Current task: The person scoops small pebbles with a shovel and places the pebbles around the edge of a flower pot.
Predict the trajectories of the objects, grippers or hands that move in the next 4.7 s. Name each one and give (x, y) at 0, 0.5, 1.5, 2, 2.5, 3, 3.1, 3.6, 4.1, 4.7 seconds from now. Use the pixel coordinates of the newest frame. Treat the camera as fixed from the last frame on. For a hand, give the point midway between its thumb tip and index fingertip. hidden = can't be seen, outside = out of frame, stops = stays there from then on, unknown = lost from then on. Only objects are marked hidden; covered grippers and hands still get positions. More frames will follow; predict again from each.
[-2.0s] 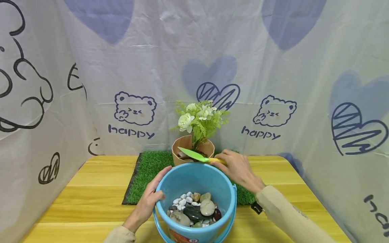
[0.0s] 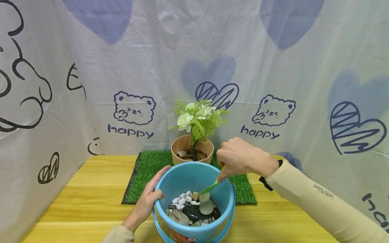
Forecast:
green toy shovel with yellow handle: (211, 187) (217, 200) (204, 190) (199, 193) (197, 191) (192, 190) (192, 189) (195, 182) stops
flat round light grey pebble: (207, 207) (205, 206) (184, 198) (177, 200) (176, 199) (174, 197) (175, 197) (175, 184) (175, 184) (175, 181)
right hand: (222, 173) (220, 182) (215, 179) (209, 183) (206, 184) (202, 183) (202, 182) (204, 176) stops

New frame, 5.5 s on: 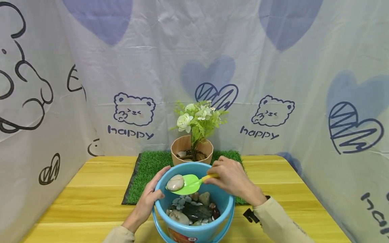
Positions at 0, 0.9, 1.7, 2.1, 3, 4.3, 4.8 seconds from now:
green toy shovel with yellow handle: (194, 183) (201, 178) (207, 160) (207, 154) (203, 151) (201, 153) (200, 151)
flat round light grey pebble: (175, 183) (184, 177) (193, 158) (194, 151) hidden hidden (197, 159)
right hand: (204, 177) (212, 174) (217, 158) (216, 154) (211, 147) (211, 153) (210, 154)

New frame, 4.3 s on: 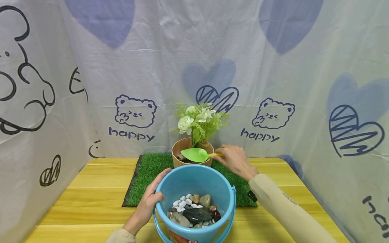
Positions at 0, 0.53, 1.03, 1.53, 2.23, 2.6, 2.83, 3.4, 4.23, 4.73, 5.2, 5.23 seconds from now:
green toy shovel with yellow handle: (202, 155) (200, 153) (198, 161) (202, 169) (205, 181) (206, 188) (210, 191) (214, 198) (209, 200) (204, 195) (200, 191) (200, 191)
olive-brown rounded pebble: (205, 200) (205, 200) (205, 200) (205, 200) (205, 200) (205, 200) (205, 200) (204, 198) (202, 195) (198, 190) (189, 185) (189, 185)
right hand: (211, 155) (211, 156) (208, 164) (212, 171) (215, 179) (216, 182) (217, 184) (220, 184) (213, 191) (213, 189) (210, 189) (209, 188)

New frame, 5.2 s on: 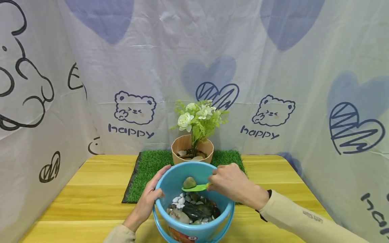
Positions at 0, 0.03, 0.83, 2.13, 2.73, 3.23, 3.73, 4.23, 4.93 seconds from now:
green toy shovel with yellow handle: (199, 188) (199, 188) (199, 180) (198, 179) (203, 178) (202, 175) (204, 166) (206, 154) (205, 152)
olive-brown rounded pebble: (189, 182) (188, 182) (183, 179) (181, 178) (185, 176) (185, 172) (187, 163) (191, 149) (190, 148)
right hand: (209, 186) (209, 186) (209, 178) (209, 176) (214, 173) (214, 172) (215, 164) (216, 153) (213, 152)

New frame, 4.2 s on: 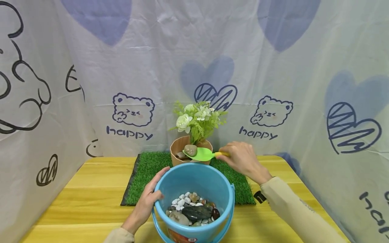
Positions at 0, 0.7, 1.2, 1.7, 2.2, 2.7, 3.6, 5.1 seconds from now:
green toy shovel with yellow handle: (205, 155) (203, 153) (202, 154) (202, 151) (201, 151) (197, 158) (198, 167) (201, 185)
right hand: (215, 154) (212, 153) (207, 151) (209, 149) (210, 149) (208, 160) (209, 172) (212, 185)

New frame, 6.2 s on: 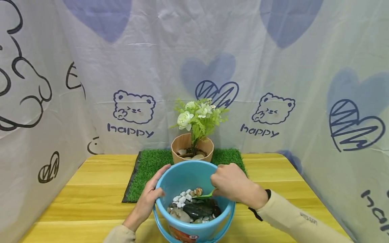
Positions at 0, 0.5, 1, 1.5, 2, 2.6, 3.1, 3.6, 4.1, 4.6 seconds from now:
green toy shovel with yellow handle: (206, 196) (205, 189) (203, 183) (201, 182) (200, 180) (200, 179) (201, 175) (204, 164) (203, 154) (200, 151)
small tan pebble: (198, 192) (194, 185) (187, 180) (184, 178) (183, 175) (182, 173) (183, 169) (187, 159) (189, 150) (187, 147)
right hand: (215, 189) (213, 187) (212, 182) (210, 181) (210, 180) (211, 177) (211, 174) (214, 163) (210, 155) (206, 151)

